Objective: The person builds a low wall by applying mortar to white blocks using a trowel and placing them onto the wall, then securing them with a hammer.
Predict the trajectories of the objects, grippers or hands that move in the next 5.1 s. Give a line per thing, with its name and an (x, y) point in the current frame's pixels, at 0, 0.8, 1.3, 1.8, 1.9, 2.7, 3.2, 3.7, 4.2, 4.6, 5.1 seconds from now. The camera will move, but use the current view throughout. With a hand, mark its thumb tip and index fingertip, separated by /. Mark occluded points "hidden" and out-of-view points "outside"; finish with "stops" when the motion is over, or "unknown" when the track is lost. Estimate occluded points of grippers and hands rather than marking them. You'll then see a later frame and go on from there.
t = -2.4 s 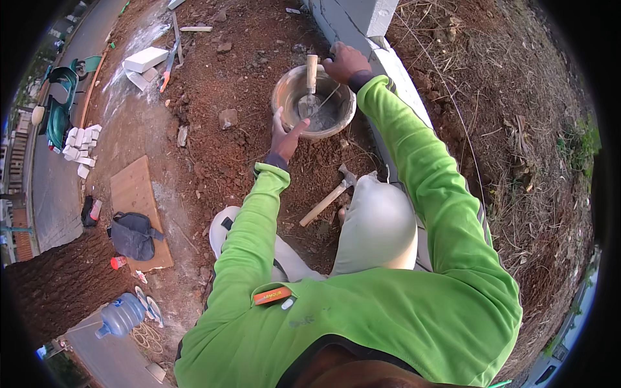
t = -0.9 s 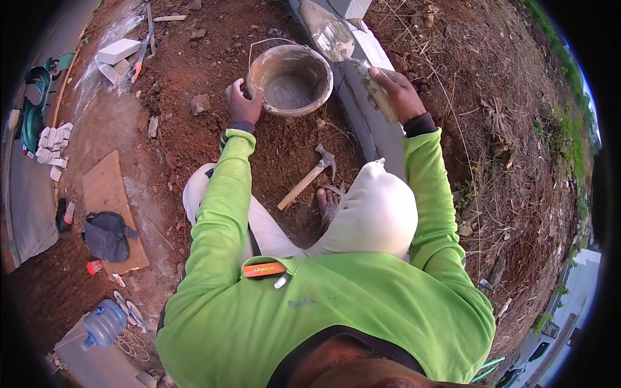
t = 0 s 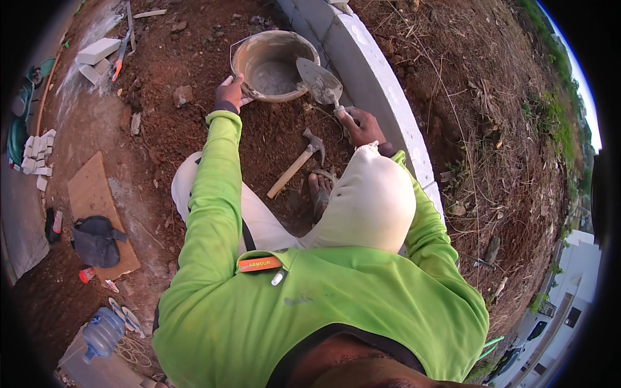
mortar bucket: (276, 66) (278, 72) (266, 102) (272, 99) (270, 99) (267, 101) (274, 101) (275, 101) (274, 99) (274, 109) (281, 103)
trowel with wooden handle: (328, 93) (320, 106) (315, 95) (326, 111) (321, 97) (300, 81) (292, 127) (303, 122) (301, 83) stops
left hand: (242, 73)/(235, 75) (244, 76)/(235, 77) (227, 99)/(225, 98) (232, 96)/(230, 96) (230, 95)/(228, 94) (226, 98)/(218, 96) (239, 91)/(238, 92) (237, 91)/(238, 92) (227, 90)/(236, 87) (229, 91)/(237, 84) (253, 95)/(251, 83)
right hand: (340, 117)/(341, 116) (348, 133)/(343, 116) (346, 119)/(340, 103) (350, 135)/(346, 118) (347, 118)/(343, 102) (326, 105)/(329, 90) (325, 131)/(324, 124) (345, 129)/(341, 120) (322, 91)/(332, 91) (276, 89)/(277, 85) (317, 102)/(321, 96)

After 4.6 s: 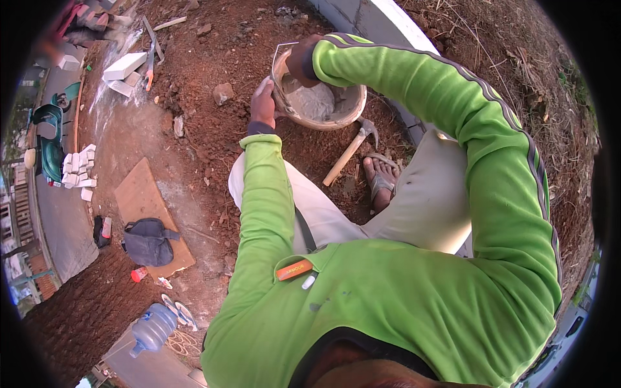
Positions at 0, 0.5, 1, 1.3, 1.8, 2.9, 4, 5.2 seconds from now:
mortar bucket: (319, 95) (326, 88) (338, 94) (330, 90) (338, 93) (336, 89) (331, 90) (339, 94)
trowel with wooden handle: (345, 66) (344, 67) (339, 95) (336, 96) (350, 81) (347, 108) (403, 10) (341, 115)
left hand: (270, 82)/(277, 75) (296, 83)/(291, 72) (308, 86)/(307, 70) (302, 85)/(302, 77) (303, 87)/(304, 78) (298, 75)/(302, 72) (293, 77)/(294, 72) (305, 81)/(307, 78)
right hand: (318, 75)/(319, 70) (363, 83)/(366, 77) (362, 101)/(366, 103) (356, 111)/(355, 106) (361, 104)/(361, 103) (375, 117)/(363, 125) (413, 41)/(415, 37) (362, 127)/(364, 124)

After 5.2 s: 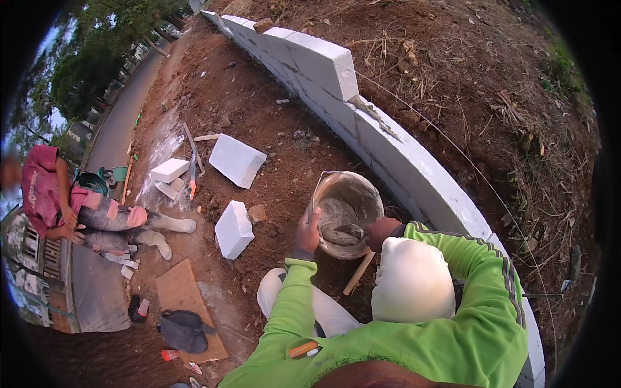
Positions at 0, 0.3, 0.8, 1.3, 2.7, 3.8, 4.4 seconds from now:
trowel with wooden handle: (351, 231) (352, 229) (363, 201) (393, 123) (354, 230) (443, 172) (377, 202)
right hand: (370, 238)/(373, 235) (371, 236)/(371, 245) (387, 204)/(380, 217) (410, 146)/(411, 142) (383, 249)/(379, 238) (454, 202)/(458, 194) (392, 225)/(393, 219)

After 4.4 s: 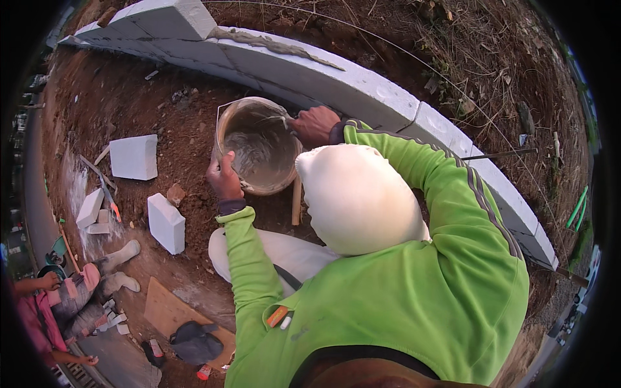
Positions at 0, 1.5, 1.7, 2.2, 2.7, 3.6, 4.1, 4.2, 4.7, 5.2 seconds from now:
mortar bucket: (258, 145) (244, 154) (245, 154) (257, 150) (248, 149) (248, 153) (250, 156) (251, 154) (261, 148) (250, 152)
trowel with wooden handle: (277, 120) (352, 67) (373, 78) (285, 132) (263, 164) (392, 89) (411, 96) (398, 91) (269, 150) (279, 133)
left hand: (228, 155)/(228, 147) (212, 159)/(214, 152) (218, 160)/(215, 153) (227, 155)/(227, 149) (217, 155)/(220, 149) (215, 157)/(215, 152) (219, 157)/(218, 151) (219, 157)/(219, 151) (227, 153)/(229, 149) (213, 155)/(216, 150)
right hand: (304, 136)/(303, 129) (379, 94)/(383, 85) (396, 109)/(400, 100) (322, 137)/(319, 130) (293, 166)/(291, 165) (416, 121)/(419, 111) (426, 133)/(431, 117) (417, 129)/(421, 113) (290, 150)/(290, 145) (322, 140)/(313, 146)

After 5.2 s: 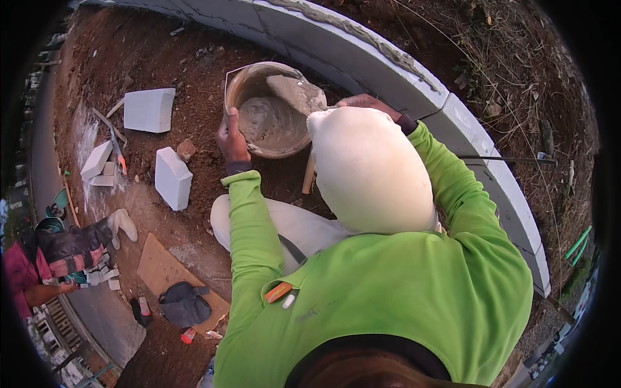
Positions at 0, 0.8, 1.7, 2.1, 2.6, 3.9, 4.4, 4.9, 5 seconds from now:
mortar bucket: (272, 110) (259, 110) (245, 127) (233, 143) (227, 184) stops
trowel with wooden handle: (303, 96) (450, 91) (251, 114) (247, 121) (224, 154) (238, 171) (243, 163) (234, 74) (234, 52)
short white block: (173, 178) (173, 178) (173, 178) (173, 178) (173, 178) (170, 187) (162, 181) (157, 135) (172, 125)
left hand: (230, 112)/(234, 108) (224, 119)/(223, 114) (220, 143)/(223, 143) (219, 175)/(216, 177) (220, 204)/(222, 213) (166, 193)/(175, 192) (159, 185)/(163, 180) (161, 169)/(151, 166) (184, 154)/(164, 154)
right hand: (347, 109)/(335, 114) (460, 130)/(468, 120) (272, 104)/(273, 98) (275, 113)/(281, 109) (249, 147)/(254, 138) (268, 171)/(275, 169) (274, 158)/(280, 159) (268, 84)/(268, 94) (269, 69)/(267, 77)

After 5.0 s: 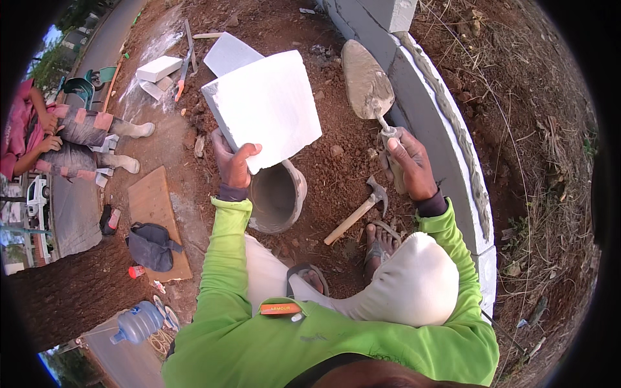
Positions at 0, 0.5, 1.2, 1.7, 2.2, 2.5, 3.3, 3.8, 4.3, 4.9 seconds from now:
trowel with wooden handle: (373, 97) (350, 116) (319, 120) (277, 201) (269, 196) (265, 165) (365, 147) (442, 94) (268, 182) (279, 204)
short white block: (263, 109) (345, 150) (342, 148) (354, 138) (335, 172) (336, 158) (334, 159) (296, 167) (153, 243) (163, 238)
left hand: (255, 145)/(235, 126) (343, 179)/(316, 156) (353, 175)/(325, 151) (373, 186)/(363, 167) (354, 186)/(322, 161) (352, 190)/(320, 161) (343, 188)/(314, 166) (300, 179)/(280, 161) (153, 237)/(136, 244) (167, 228)/(151, 231)
right hand: (391, 141)/(382, 142) (375, 155)/(374, 133) (363, 155)/(359, 130) (288, 200)/(290, 195) (269, 181)/(283, 170) (267, 140)/(284, 126) (395, 177)/(398, 158) (447, 138)/(436, 144) (278, 174)/(276, 169) (282, 192)/(291, 178)

